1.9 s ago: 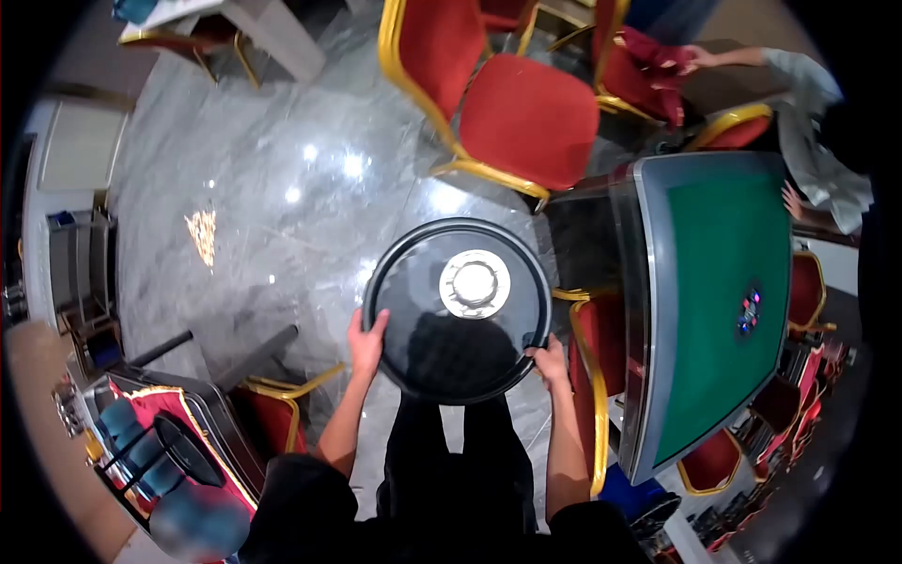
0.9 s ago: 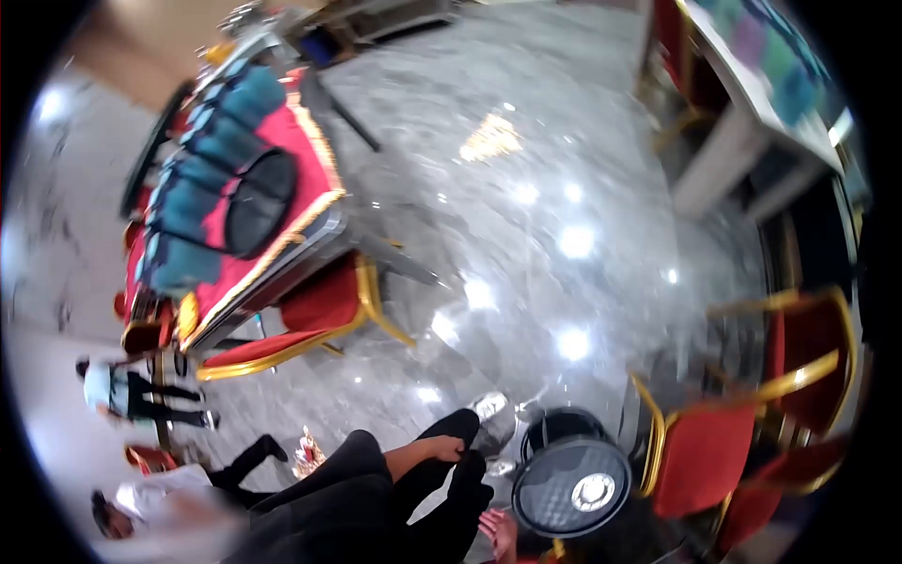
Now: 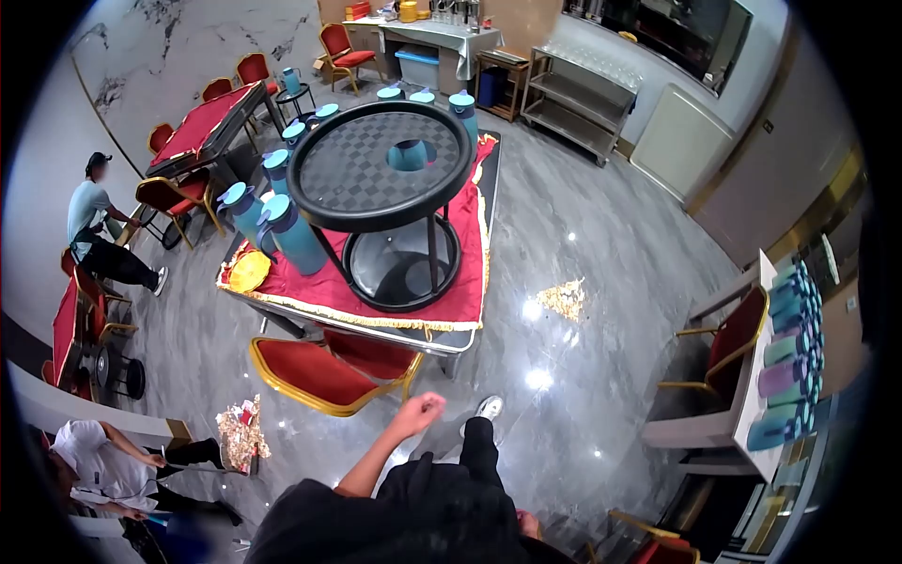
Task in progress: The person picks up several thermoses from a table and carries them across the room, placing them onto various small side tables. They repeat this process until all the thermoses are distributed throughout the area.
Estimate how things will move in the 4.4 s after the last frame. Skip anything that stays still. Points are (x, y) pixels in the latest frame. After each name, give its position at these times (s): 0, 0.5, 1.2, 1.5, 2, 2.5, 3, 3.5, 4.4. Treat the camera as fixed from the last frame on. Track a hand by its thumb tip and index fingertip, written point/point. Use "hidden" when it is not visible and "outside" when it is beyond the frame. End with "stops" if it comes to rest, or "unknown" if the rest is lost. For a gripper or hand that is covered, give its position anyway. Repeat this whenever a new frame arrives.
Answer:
red tablecloth with gold trim: (366, 254) (408, 221) (432, 213) (422, 204) (422, 204) (419, 207) (418, 218) (405, 219) (414, 203)
left hand: (438, 410)/(441, 404) (504, 321)/(495, 306) (484, 346)/(485, 346) (489, 339)/(486, 341) (568, 348)/(567, 357) (497, 245)/(501, 253) (487, 238)/(490, 239) (508, 247)/(511, 251) (481, 207)/(484, 209)
right hand: (517, 511)/(513, 511) (565, 417)/(562, 418) (525, 260)/(524, 265) (507, 239)/(505, 243) (500, 154)/(500, 155) (490, 146)/(495, 147) (506, 153)/(506, 153) (574, 260)/(571, 259) (528, 151)/(526, 153)

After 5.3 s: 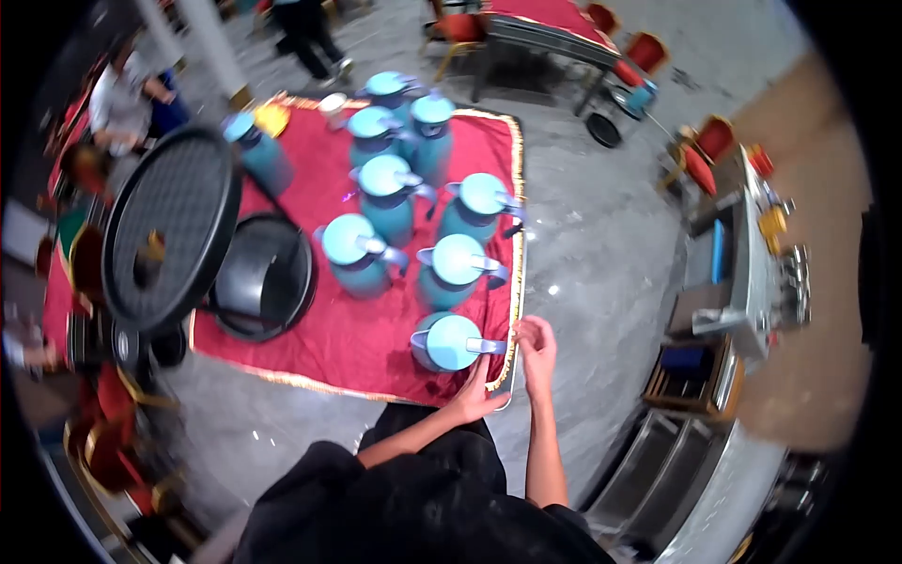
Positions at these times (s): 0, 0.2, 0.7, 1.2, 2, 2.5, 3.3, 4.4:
blue thermos with purple handle: (447, 344) (447, 344) (448, 351) (391, 422) outside outside (273, 505) outside
blue thermos with purple handle: (454, 271) (454, 271) (454, 271) (469, 292) (304, 486) (283, 511) (306, 459) outside
left hand: (507, 394)/(487, 347) (512, 353)/(505, 340) (509, 346)/(512, 352) (430, 432)/(439, 451) outside outside/(310, 559) (322, 530)/(320, 495) outside
right hand: (519, 337)/(525, 317) (504, 291)/(513, 268) (485, 300)/(496, 302) (483, 319)/(501, 321) (314, 536)/(326, 539) outside (297, 531)/(297, 523) (291, 527)/(305, 526)

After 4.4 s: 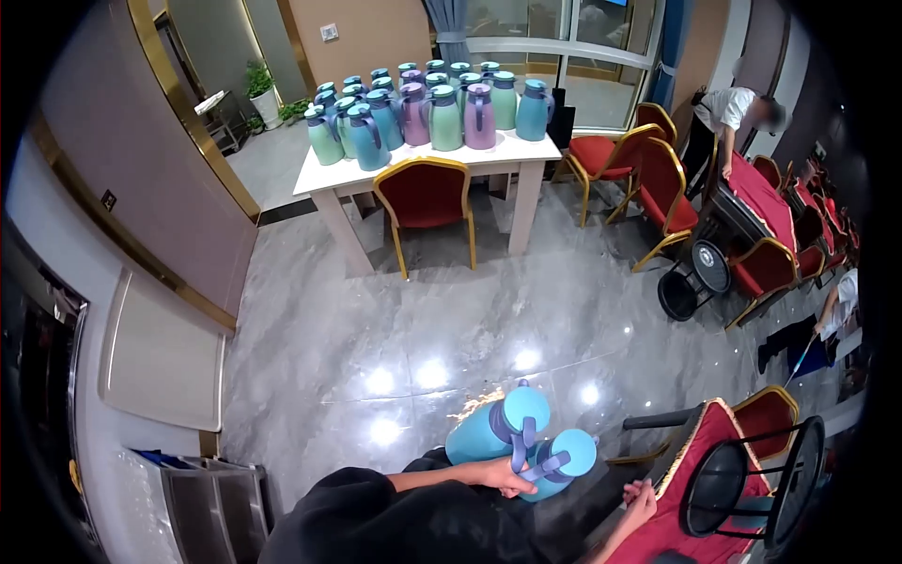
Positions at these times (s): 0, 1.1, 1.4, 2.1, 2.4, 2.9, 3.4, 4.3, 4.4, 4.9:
blue thermos with purple handle: (560, 464) (261, 247) (270, 234) (258, 198) (297, 191) (409, 252) (539, 269) (688, 348) (691, 369) (710, 417)
blue thermos with purple handle: (498, 427) (302, 231) (310, 224) (286, 198) (329, 197) (446, 285) (568, 305) (691, 383) (692, 403) (700, 449)
blue thermos with purple handle: (366, 137) (366, 137) (365, 137) (352, 160) (401, 245) (502, 387) (611, 490) outside outside outside
left hand: (535, 489)/(514, 491) (298, 248)/(291, 255) (304, 240)/(295, 245) (275, 208)/(277, 216) (307, 191)/(335, 209) (419, 227)/(455, 262) (570, 268)/(557, 270) (697, 363)/(692, 357) (699, 380)/(694, 374) (712, 428)/(707, 422)
right hand: (648, 479)/(633, 483) (366, 137)/(380, 127) (353, 137)/(356, 140) (349, 141)/(346, 146) (418, 222)/(401, 225) (506, 386)/(477, 389) (620, 510)/(590, 503) outside outside outside

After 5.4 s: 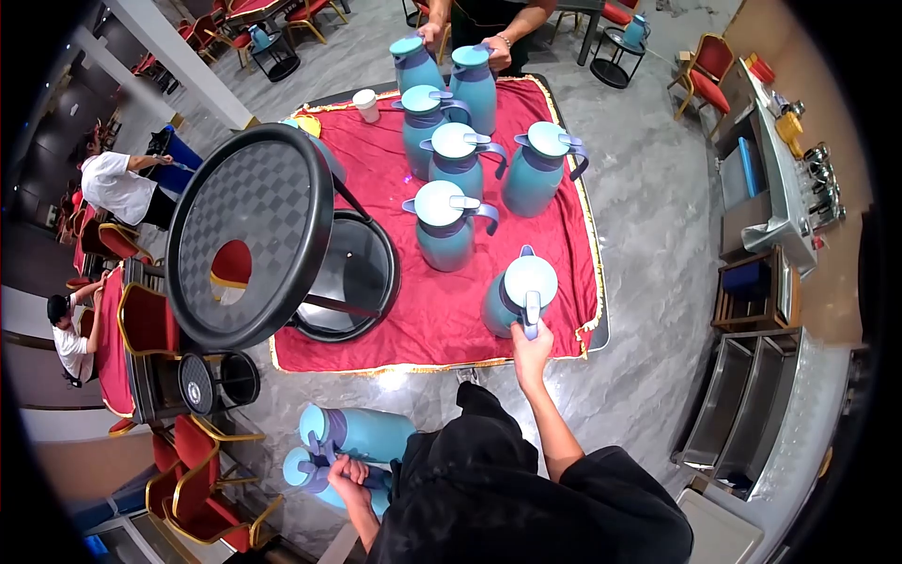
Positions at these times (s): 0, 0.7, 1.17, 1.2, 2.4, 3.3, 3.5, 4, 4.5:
blue thermos with purple handle: (331, 479) (329, 486) (331, 483) (329, 483) (254, 485) (156, 439) (131, 429) (72, 327) (71, 245)
blue thermos with purple handle: (357, 433) (352, 438) (354, 435) (354, 434) (266, 449) (163, 416) (137, 402) (81, 306) (82, 230)
blue thermos with purple handle: (520, 296) (447, 284) (465, 280) (467, 280) (435, 340) (142, 369) (122, 333) (107, 274) (110, 201)
blue thermos with purple handle: (444, 224) (444, 224) (444, 224) (444, 224) (494, 269) (153, 318) (140, 287) (119, 232) (125, 170)
left hand: (343, 458)/(345, 472) (342, 465)/(344, 479) (345, 463)/(349, 476) (345, 463)/(348, 476) (267, 470)/(270, 480) (163, 428)/(164, 437) (138, 415)/(139, 421) (78, 327)/(79, 330) (74, 244)/(75, 247)
right hand: (515, 321)/(520, 334) (489, 289)/(490, 286) (500, 261)/(504, 245) (498, 259)/(506, 232) (463, 350)/(475, 303) (136, 362)/(140, 353) (121, 327)/(122, 323) (104, 260)/(105, 256) (109, 191)/(111, 187)

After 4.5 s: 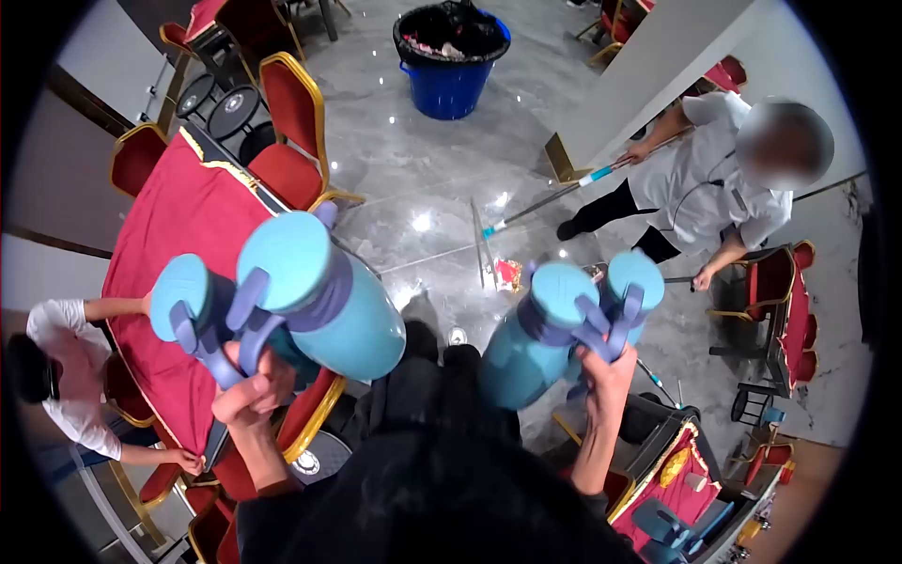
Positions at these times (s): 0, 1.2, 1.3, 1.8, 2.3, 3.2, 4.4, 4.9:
blue thermos with purple handle: (211, 321) outside outside outside outside outside outside outside
blue thermos with purple handle: (321, 296) outside outside outside outside outside outside outside
blue thermos with purple handle: (537, 336) outside outside outside outside outside outside outside
blue thermos with purple handle: (624, 299) outside outside outside outside outside outside outside
left hand: (260, 386)/(261, 385) outside outside outside outside outside outside outside
right hand: (581, 348)/(595, 347) outside outside outside outside outside outside outside

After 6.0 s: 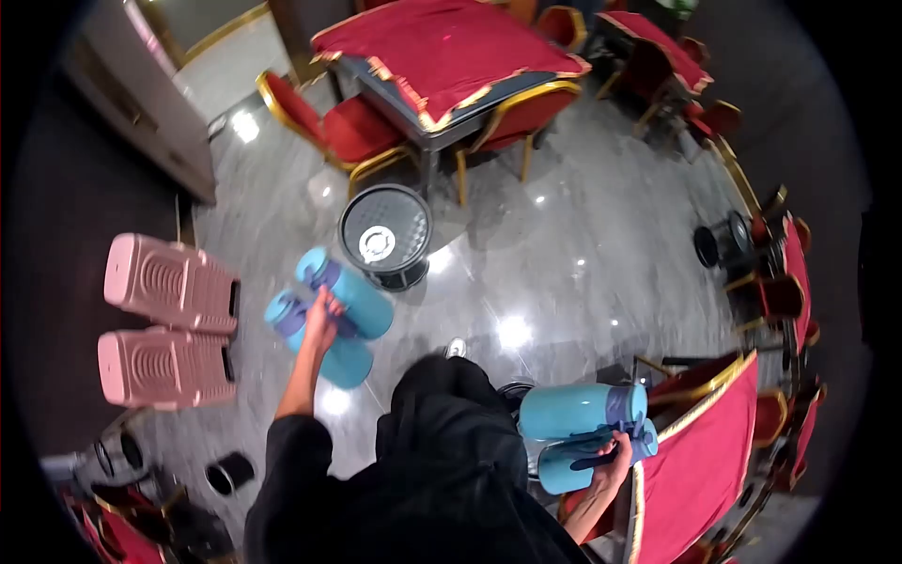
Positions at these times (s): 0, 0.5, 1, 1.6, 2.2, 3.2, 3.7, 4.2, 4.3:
blue thermos with purple handle: (318, 338) (367, 227) (368, 228) (418, 262) (599, 168) (596, 8) outside outside outside
blue thermos with purple handle: (345, 292) (386, 199) (383, 199) (377, 210) (377, 210) hidden hidden hidden hidden
blue thermos with purple handle: (581, 410) (596, 229) (566, 168) (612, 136) (698, 123) (631, 18) outside outside outside
blue thermos with purple handle: (592, 458) (631, 248) (596, 176) (646, 134) (719, 126) (646, 22) outside outside outside
left hand: (325, 284)/(331, 296) (378, 195)/(388, 198) (400, 208)/(394, 208) (436, 234)/(408, 240) (617, 160)/(594, 158) (596, 3)/(598, 6) outside outside outside
right hand: (618, 429)/(617, 436) (631, 237)/(631, 240) (606, 165)/(610, 167) (640, 144)/(645, 144) (710, 130)/(711, 131) (644, 20)/(646, 22) outside outside outside

